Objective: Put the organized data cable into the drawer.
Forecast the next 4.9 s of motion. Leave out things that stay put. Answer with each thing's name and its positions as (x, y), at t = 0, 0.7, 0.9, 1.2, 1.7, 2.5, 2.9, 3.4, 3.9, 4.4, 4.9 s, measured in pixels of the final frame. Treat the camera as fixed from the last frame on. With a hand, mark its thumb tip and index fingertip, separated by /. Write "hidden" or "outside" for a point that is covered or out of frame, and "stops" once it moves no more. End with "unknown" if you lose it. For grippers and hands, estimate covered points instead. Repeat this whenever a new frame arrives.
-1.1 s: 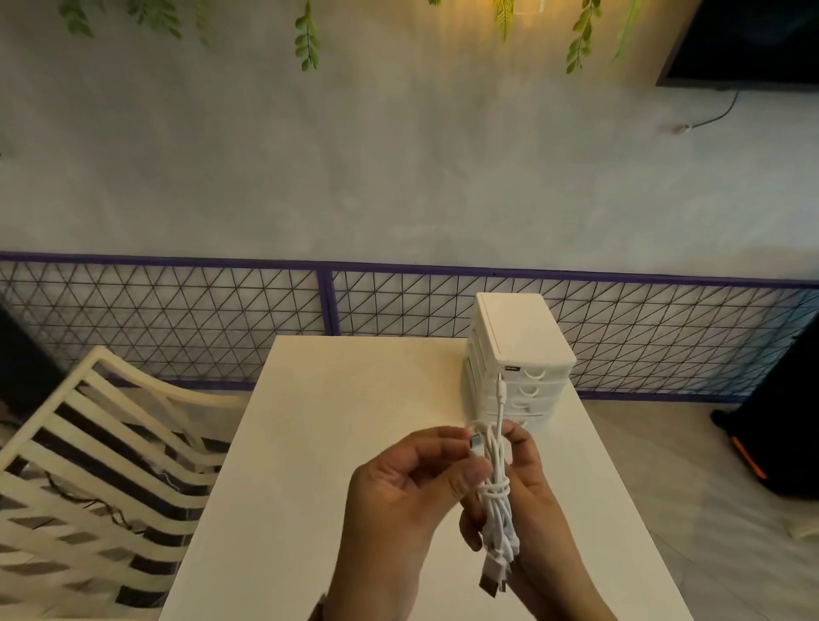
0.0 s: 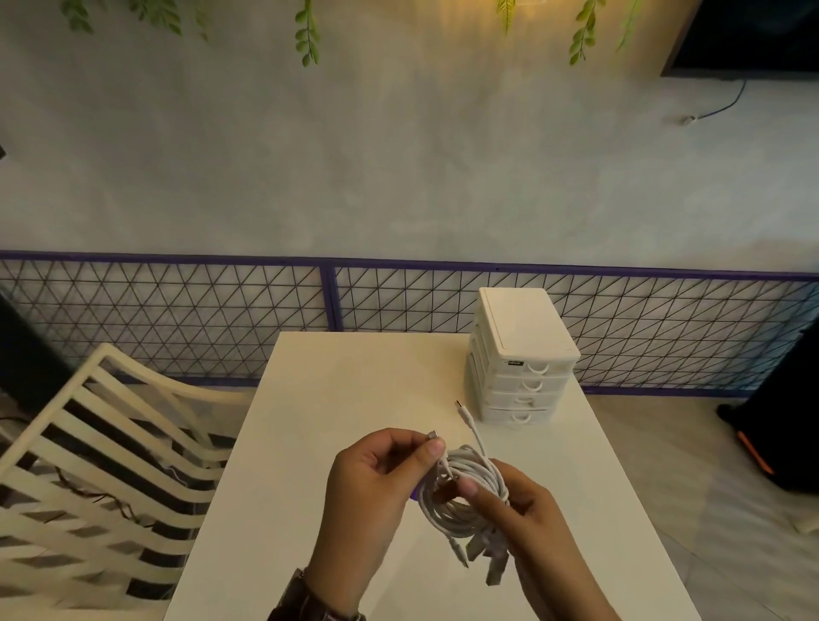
coiled white data cable: (461, 493) (465, 497) (463, 495) (464, 488) (470, 500) (452, 507) (473, 515) (548, 533) (569, 548) (575, 531) (575, 531)
left hand: (441, 445)/(442, 445) (448, 454)/(455, 466) (443, 468)/(448, 457) (440, 460)/(448, 443) (447, 471)/(463, 410) (423, 424)/(414, 421) (449, 438)/(451, 438) (498, 479)/(501, 476) (511, 492)/(525, 486) (499, 377)/(508, 373) (513, 348)/(516, 336)
right hand: (454, 491)/(439, 474) (460, 473)/(444, 466) (442, 479)/(441, 472) (441, 473)/(438, 463) (457, 465)/(450, 461) (467, 449)/(452, 485) (489, 458)/(448, 475) (558, 518)/(545, 516) (577, 547)/(581, 557) (582, 480)/(579, 476) (537, 380)/(535, 366)

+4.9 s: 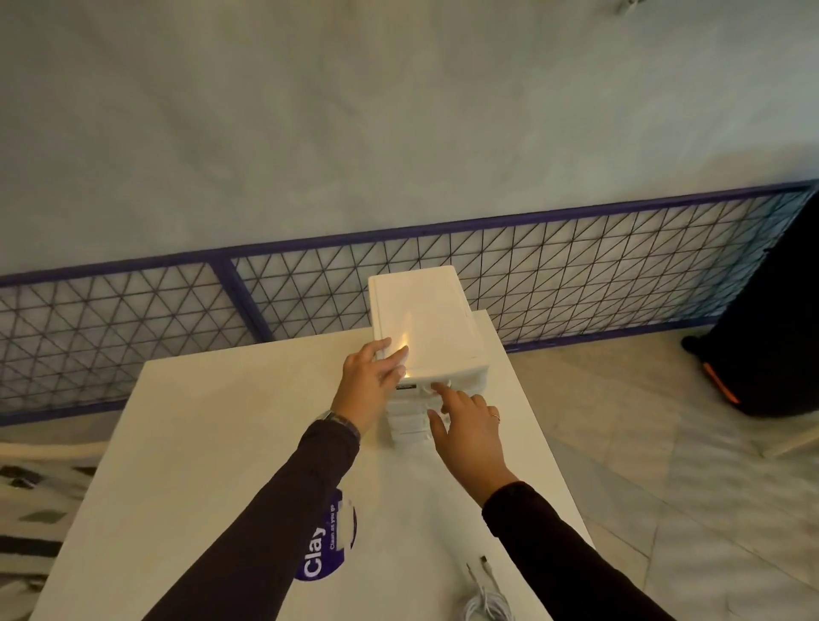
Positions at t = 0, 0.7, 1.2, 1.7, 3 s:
coiled white data cable: (488, 607) outside outside (449, 422) (440, 390)
translucent plastic drawer with black label: (438, 385) (449, 447) (449, 447) (449, 447) (446, 421)
right hand: (434, 407)/(433, 384) outside/(474, 558) outside/(441, 588) (441, 439)/(447, 378) (455, 457)/(447, 446)

